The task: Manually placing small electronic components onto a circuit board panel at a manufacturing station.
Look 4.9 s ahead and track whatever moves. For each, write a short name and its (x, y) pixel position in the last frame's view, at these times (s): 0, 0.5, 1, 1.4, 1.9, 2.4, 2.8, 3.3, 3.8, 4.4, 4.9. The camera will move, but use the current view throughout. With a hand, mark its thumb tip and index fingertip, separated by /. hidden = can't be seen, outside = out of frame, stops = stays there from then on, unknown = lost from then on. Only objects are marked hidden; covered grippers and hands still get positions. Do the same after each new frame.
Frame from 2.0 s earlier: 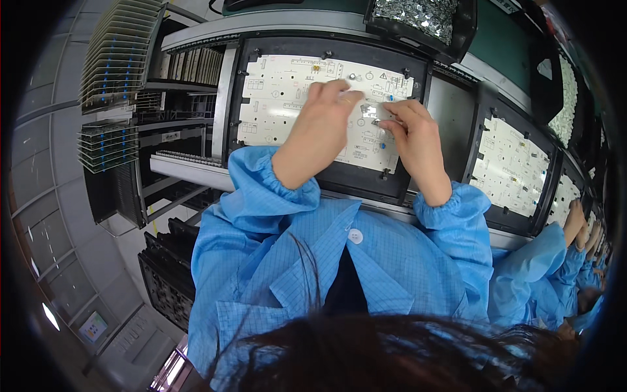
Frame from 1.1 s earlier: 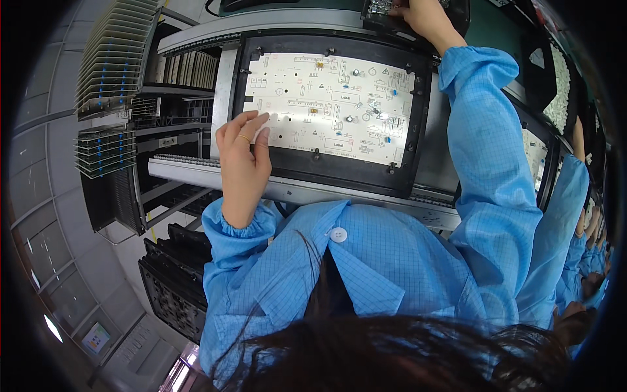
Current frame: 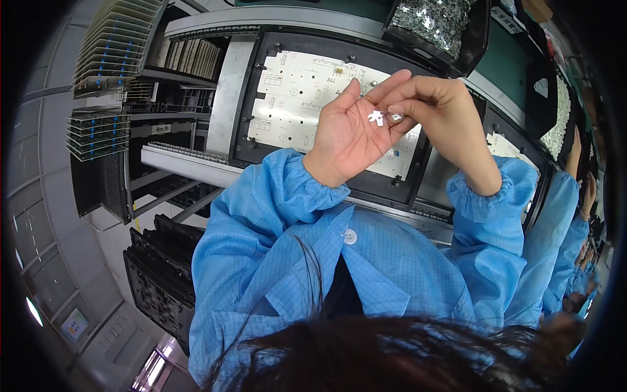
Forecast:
bunch of small silver metal terminals: (377, 118) (379, 125) (377, 129) (372, 130) (370, 135) (366, 134) (298, 138) (302, 141) (310, 140) (325, 197) (363, 261)
left hand: (355, 75)/(407, 75) (342, 76)/(409, 81) (370, 86)/(412, 82) (374, 100)/(415, 91) (354, 91)/(404, 93) (352, 90)/(403, 91) (294, 104)/(301, 115) (303, 110)/(310, 121) (315, 112)/(325, 124) (344, 172)/(359, 187) (377, 245)/(381, 260)
right hand: (395, 104)/(388, 103) (402, 110)/(391, 107) (416, 103)/(406, 93) (415, 117)/(397, 104) (417, 106)/(400, 91) (442, 46)/(430, 33) (418, 18)/(420, 19) (423, 15)/(423, 15) (422, 12)/(420, 14) (345, 215)/(352, 208) (374, 277)/(379, 275)

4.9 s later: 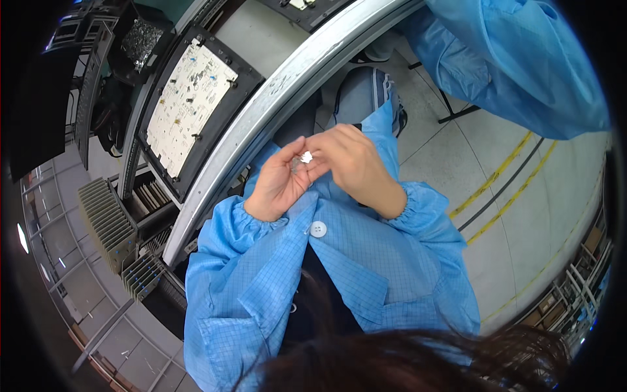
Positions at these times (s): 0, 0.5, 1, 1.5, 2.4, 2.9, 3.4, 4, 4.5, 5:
bunch of small silver metal terminals: (303, 159) (402, 100) (590, 264) hidden hidden hidden hidden hidden hidden hidden
left hand: (293, 134)/(317, 139) (407, 62)/(435, 98) (596, 263)/(588, 265) unknown
right hand: (321, 158)/(315, 150) (460, 128)/(458, 129) (578, 290)/(577, 287) unknown

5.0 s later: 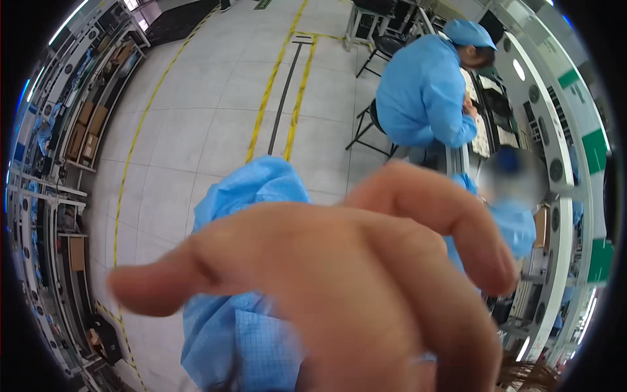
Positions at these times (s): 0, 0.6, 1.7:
left hand: (163, 257)/(379, 354) outside/(272, 2) (380, 35)/(379, 35)
right hand: (383, 250)/(381, 251) (359, 45)/(358, 46) (445, 58)/(445, 60)

